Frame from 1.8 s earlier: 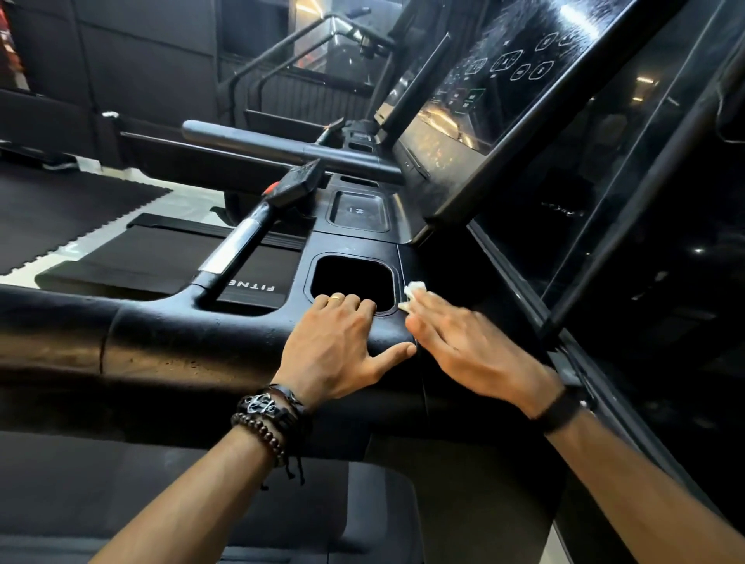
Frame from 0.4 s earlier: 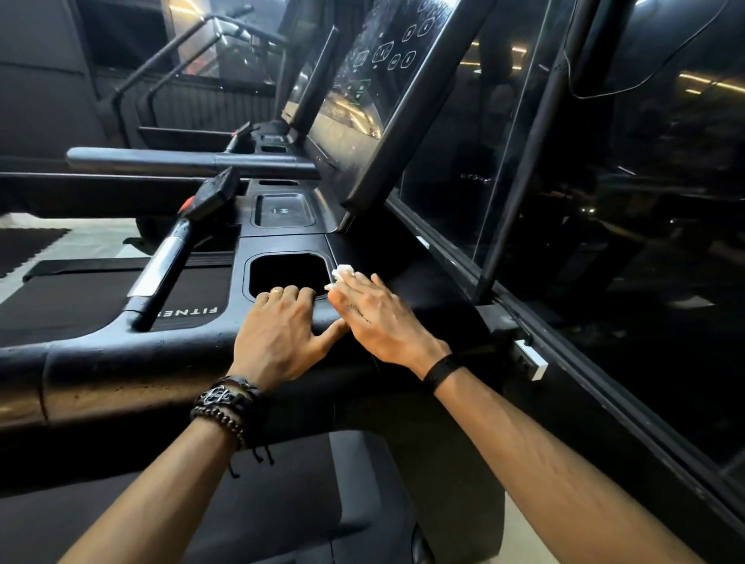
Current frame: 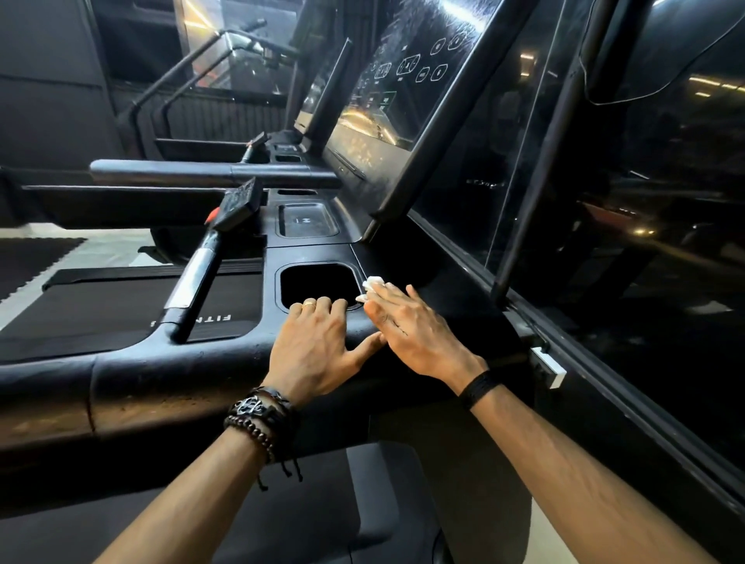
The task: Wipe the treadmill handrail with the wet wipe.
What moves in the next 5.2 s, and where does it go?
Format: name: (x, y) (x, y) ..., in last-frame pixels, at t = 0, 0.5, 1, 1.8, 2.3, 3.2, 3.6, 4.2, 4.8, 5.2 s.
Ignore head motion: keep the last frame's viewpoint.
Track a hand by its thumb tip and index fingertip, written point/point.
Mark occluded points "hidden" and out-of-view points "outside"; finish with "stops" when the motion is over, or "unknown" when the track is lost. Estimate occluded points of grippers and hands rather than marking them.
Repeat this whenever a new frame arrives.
white crumpled wet wipe: (371, 287) (362, 264) (346, 250) (277, 254) (260, 277) (382, 320) (312, 344) (323, 299) (271, 324) (199, 354)
left hand: (382, 333)/(341, 319) (292, 309)/(267, 275) (276, 299)/(241, 274) (271, 292)/(246, 277) (255, 284)/(246, 276) (273, 320)/(282, 284) (273, 320)/(279, 290) (274, 311)/(275, 302) (238, 289)/(248, 311) (121, 305)/(140, 330)
right hand: (367, 304)/(361, 290) (350, 281)/(353, 267) (335, 262)/(337, 251) (267, 271)/(273, 258) (249, 308)/(258, 277) (359, 364)/(392, 325) (296, 399)/(330, 348) (305, 324)/(328, 292) (273, 338)/(281, 305) (204, 367)/(189, 350)

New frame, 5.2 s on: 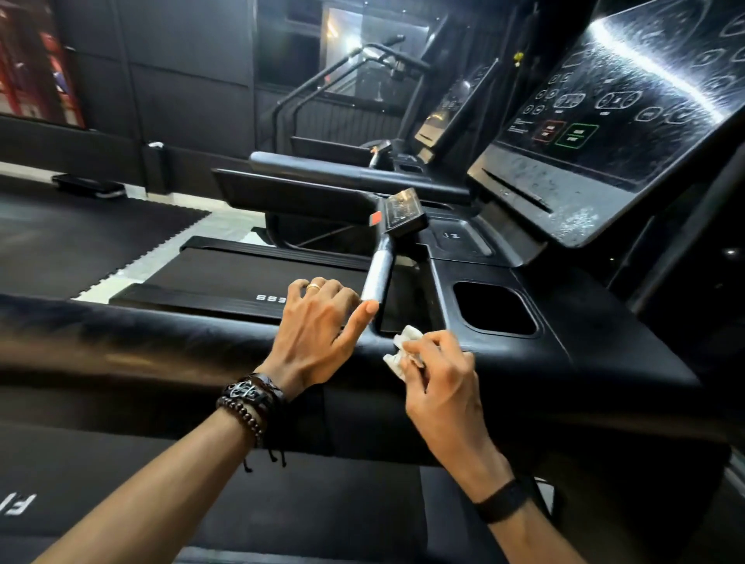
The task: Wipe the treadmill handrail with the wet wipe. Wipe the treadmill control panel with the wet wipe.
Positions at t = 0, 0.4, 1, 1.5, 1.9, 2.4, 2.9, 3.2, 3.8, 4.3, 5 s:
white crumpled wet wipe: (403, 350) (255, 347) (7, 334) outside outside outside outside outside outside outside outside
left hand: (364, 296)/(350, 316) (187, 298)/(198, 318) outside outside outside outside outside outside outside outside outside
right hand: (403, 363)/(399, 345) (250, 353)/(246, 341) outside outside outside outside outside outside outside outside outside/(35, 302)

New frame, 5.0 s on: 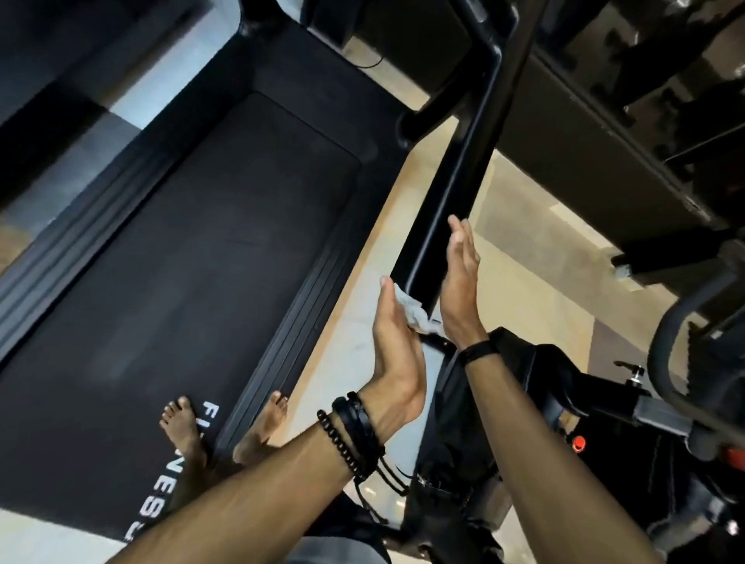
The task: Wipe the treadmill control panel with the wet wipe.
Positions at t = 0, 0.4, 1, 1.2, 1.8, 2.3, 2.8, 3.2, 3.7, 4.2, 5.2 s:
white crumpled wet wipe: (412, 310) (402, 306) (389, 279) (390, 279) (395, 278) (400, 258) (406, 255) (402, 256) (399, 255) (411, 247) (409, 240)
left hand: (391, 275)/(419, 285) (396, 283)/(396, 278) (391, 287)/(391, 265) (383, 278)/(384, 263) (391, 277)/(394, 258) (395, 265)/(411, 258) (402, 272)/(408, 254) (401, 270)/(404, 253) (403, 261)/(404, 251) (411, 264)/(406, 244) (413, 254)/(411, 238)
right hand: (454, 230)/(454, 213) (427, 213)/(466, 206) (429, 214)/(461, 198) stops

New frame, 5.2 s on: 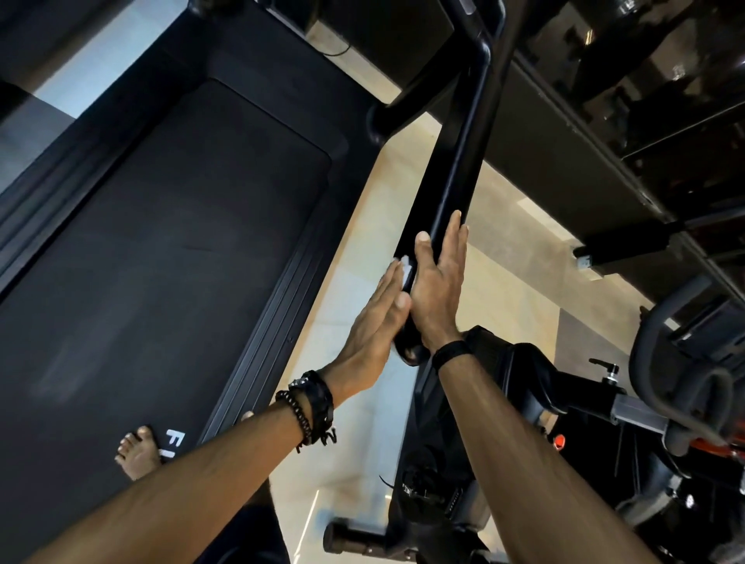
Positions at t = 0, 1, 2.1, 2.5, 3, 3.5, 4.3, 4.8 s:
white crumpled wet wipe: (404, 269) (398, 266) (413, 261) (402, 255) (427, 221) (415, 228) (426, 218) (419, 231)
left hand: (415, 292)/(403, 262) (412, 280)/(402, 260) (419, 275)/(411, 252) (410, 261)/(404, 247) (420, 231)/(422, 222) (418, 226)/(422, 222) (425, 226)/(427, 217) (415, 241)/(416, 236)
right hand: (423, 232)/(457, 211) (422, 233)/(457, 209) (422, 232)/(456, 209) (423, 232)/(458, 210) (428, 229)/(457, 207) (439, 236)/(458, 211) (439, 234)/(457, 210) (428, 226)/(453, 195)

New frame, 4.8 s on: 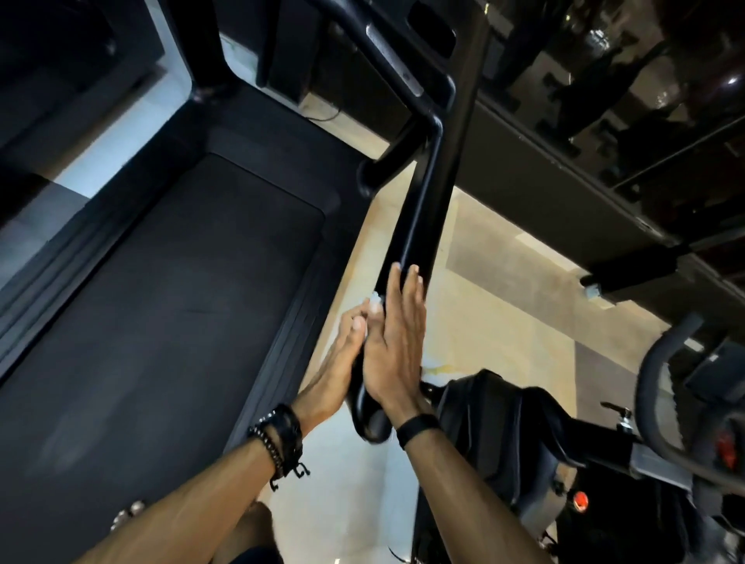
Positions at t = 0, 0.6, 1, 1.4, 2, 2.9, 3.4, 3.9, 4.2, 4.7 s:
white crumpled wet wipe: (374, 302) (388, 274) (386, 272) (374, 274) (379, 260) (381, 254) (396, 240) stops
left hand: (365, 317)/(376, 304) (383, 279)/(386, 273) (384, 286)/(382, 276) (383, 284)/(375, 279) (392, 268)/(379, 266) (394, 258)/(383, 258) (402, 253)/(391, 248) (400, 240)/(393, 243) (402, 239)/(394, 239) (398, 245)/(390, 243)
right hand: (381, 298)/(406, 264) (407, 240)/(430, 209) (406, 227)/(433, 206) stops

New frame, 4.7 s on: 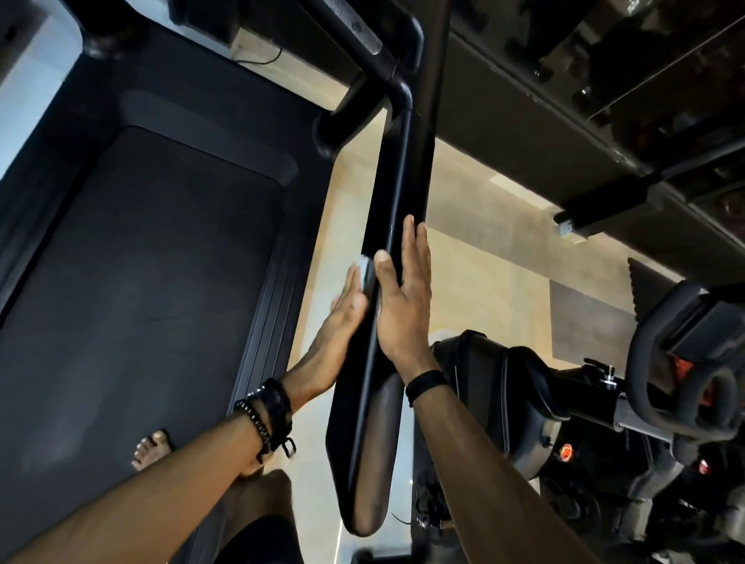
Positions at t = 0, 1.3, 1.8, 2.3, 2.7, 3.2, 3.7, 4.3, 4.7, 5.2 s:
white crumpled wet wipe: (363, 269) (368, 257) (372, 239) (372, 244) (370, 242) (376, 240) (368, 239) (362, 229) (368, 212) (374, 201)
left hand: (374, 289)/(362, 264) (379, 281)/(368, 256) (391, 262)/(376, 239) (387, 263)/(371, 241) (387, 251)/(369, 239) (386, 253)/(383, 238) (383, 259)/(376, 232) (375, 237)/(369, 230) (383, 211)/(377, 210) (383, 207)/(377, 204)
right hand: (382, 251)/(410, 218) (385, 251)/(411, 219) (387, 251)/(409, 219) (390, 248)/(410, 219) (390, 248)/(411, 218) (389, 251)/(409, 210) (389, 192)/(412, 157) stops

